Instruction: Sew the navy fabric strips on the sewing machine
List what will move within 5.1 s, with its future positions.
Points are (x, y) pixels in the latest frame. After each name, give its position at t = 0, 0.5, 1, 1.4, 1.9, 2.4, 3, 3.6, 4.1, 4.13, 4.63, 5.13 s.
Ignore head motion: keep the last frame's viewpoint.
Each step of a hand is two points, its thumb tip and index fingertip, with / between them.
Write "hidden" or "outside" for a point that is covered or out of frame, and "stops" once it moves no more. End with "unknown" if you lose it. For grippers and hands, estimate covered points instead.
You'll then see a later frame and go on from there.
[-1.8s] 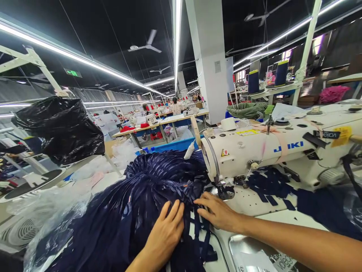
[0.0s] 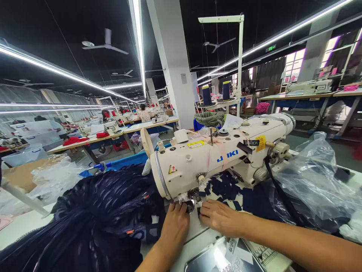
navy fabric strip: (184, 206) (184, 219) (184, 218) (183, 214) (182, 214) (183, 212) (182, 209) stops
left hand: (183, 215)/(187, 223) (180, 250)/(191, 236) (177, 254)/(189, 242) (178, 252)/(188, 241) (178, 252)/(188, 240) (183, 235)/(190, 228) (184, 227)/(190, 221) (176, 229)/(187, 223) (174, 225)/(184, 219) (173, 225)/(184, 219) (174, 229)/(184, 220) (169, 228)/(185, 218)
right hand: (206, 218)/(205, 223) (200, 217)/(199, 219) (190, 213)/(188, 219) (188, 214)/(188, 219) (192, 222)/(189, 228) (194, 211)/(186, 214) (197, 209)/(185, 209) (192, 213)/(187, 212) (191, 214)/(184, 219) (191, 214)/(184, 219) (190, 218)/(186, 220) (190, 219)/(186, 219)

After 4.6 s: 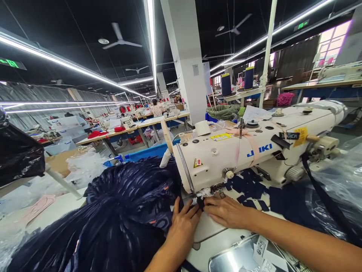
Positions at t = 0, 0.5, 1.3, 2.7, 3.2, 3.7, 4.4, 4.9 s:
bundle of navy fabric strips: (110, 215) (110, 215) (110, 215) (110, 215) (110, 215) (77, 267) (116, 228) (113, 221)
navy fabric strip: hidden hidden hidden hidden hidden outside (197, 261) (201, 246)
left hand: (193, 221)/(204, 213) (189, 220)/(204, 212) (191, 208)/(198, 206) (187, 204)/(194, 198) (189, 204)/(196, 198) (114, 250)/(131, 224) unknown
right hand: (210, 213)/(206, 214) (210, 214)/(206, 213) (200, 194)/(198, 191) (206, 200)/(201, 198) (209, 201)/(202, 202) (211, 202)/(205, 205) (153, 215)/(154, 209) (168, 201)/(166, 197)

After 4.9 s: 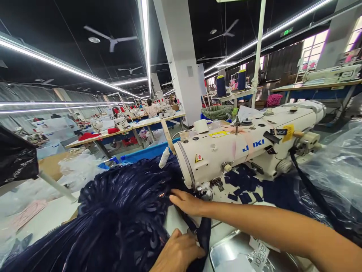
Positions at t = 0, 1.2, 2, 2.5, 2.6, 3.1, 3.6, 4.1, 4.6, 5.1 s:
navy fabric strip: (203, 238) (203, 206) (204, 206) (205, 206) (205, 206) (202, 202) (202, 201) (199, 197) stops
left hand: (199, 253)/(201, 257) (205, 233)/(213, 217) (210, 242)/(212, 218) (203, 239)/(212, 226) (202, 239)/(212, 224) (202, 225)/(211, 212) (202, 219)/(209, 208) (203, 214)/(209, 205) (196, 211)/(202, 205) (195, 212)/(204, 206)
right hand: (169, 197)/(166, 194) (220, 211)/(222, 213) (209, 202)/(209, 207) (210, 204)/(208, 208) (210, 206)/(208, 210) (212, 201)/(203, 202) (214, 198)/(201, 199) (212, 198)/(201, 197) (209, 205)/(204, 205) (210, 203)/(204, 207)

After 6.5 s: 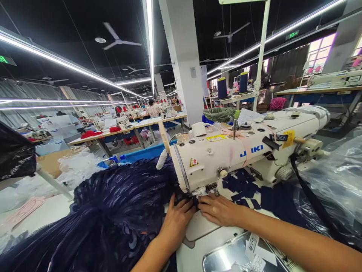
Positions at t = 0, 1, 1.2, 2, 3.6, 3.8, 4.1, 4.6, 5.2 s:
navy fabric strip: hidden hidden hidden hidden hidden (199, 232) (193, 202) (201, 212) (199, 209)
left hand: (186, 215)/(198, 211) (183, 209)/(188, 199) (183, 206)/(188, 200) (183, 203)/(189, 197) unknown
right hand: (204, 213)/(200, 211) (203, 197)/(199, 205) unknown

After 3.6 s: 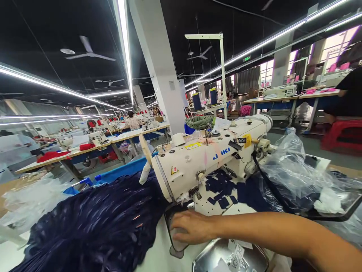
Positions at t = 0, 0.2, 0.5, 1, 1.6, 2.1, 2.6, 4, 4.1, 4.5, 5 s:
navy fabric strip: hidden (187, 241) (180, 212) (189, 221) (186, 218) (187, 217) (185, 214) (182, 213) stops
right hand: (173, 239)/(171, 233) (208, 204)/(209, 203) (209, 206)/(209, 208) (194, 215)/(195, 219) (192, 216)/(193, 221) (196, 220)/(193, 224) (199, 210)/(188, 215) (192, 215)/(186, 220) (192, 215)/(186, 221) (195, 218)/(189, 222) (194, 218)/(190, 221)

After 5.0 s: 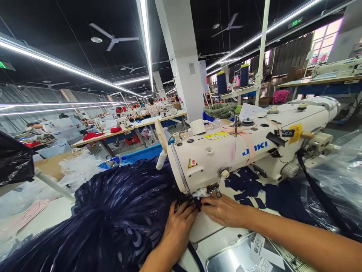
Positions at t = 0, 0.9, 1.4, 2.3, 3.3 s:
left hand: (185, 224)/(200, 213) (181, 215)/(197, 205) (187, 208)/(189, 202) (189, 207)/(191, 200) (188, 204)/(190, 199)
right hand: (209, 211)/(204, 213) (205, 205)/(200, 201) (204, 195)/(203, 202) (208, 196)/(200, 200) (205, 193)/(203, 202)

